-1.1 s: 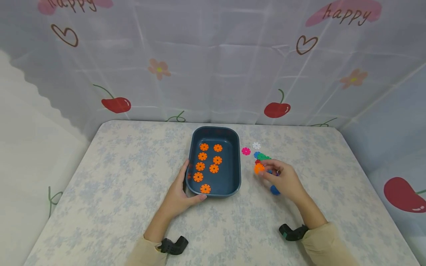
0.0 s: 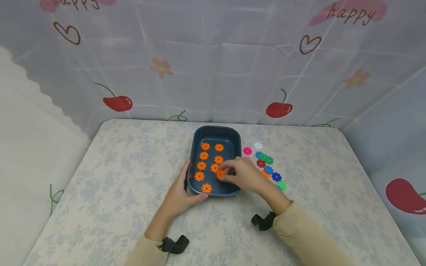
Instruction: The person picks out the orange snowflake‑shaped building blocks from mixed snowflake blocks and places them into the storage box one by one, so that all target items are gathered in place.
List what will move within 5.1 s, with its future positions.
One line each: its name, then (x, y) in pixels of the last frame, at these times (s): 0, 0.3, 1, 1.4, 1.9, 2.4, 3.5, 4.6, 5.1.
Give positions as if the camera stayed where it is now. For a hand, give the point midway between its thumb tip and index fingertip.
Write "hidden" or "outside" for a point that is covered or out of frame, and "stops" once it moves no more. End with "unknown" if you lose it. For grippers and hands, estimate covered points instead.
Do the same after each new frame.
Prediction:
right hand: (221, 175) (219, 177) (217, 179) (217, 180) (218, 182) (233, 161) (269, 174) stops

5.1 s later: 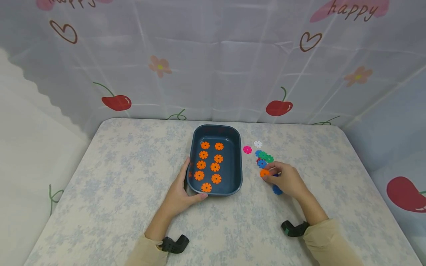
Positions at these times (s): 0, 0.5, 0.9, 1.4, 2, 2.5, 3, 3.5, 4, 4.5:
orange snowflake block: (265, 174) (258, 162) (248, 154) (238, 155) (228, 165) (228, 170) (226, 170) (226, 173) stops
right hand: (266, 173) (259, 161) (248, 152) (238, 155) (227, 167) (225, 173) (224, 173) (227, 175) (224, 171) unknown

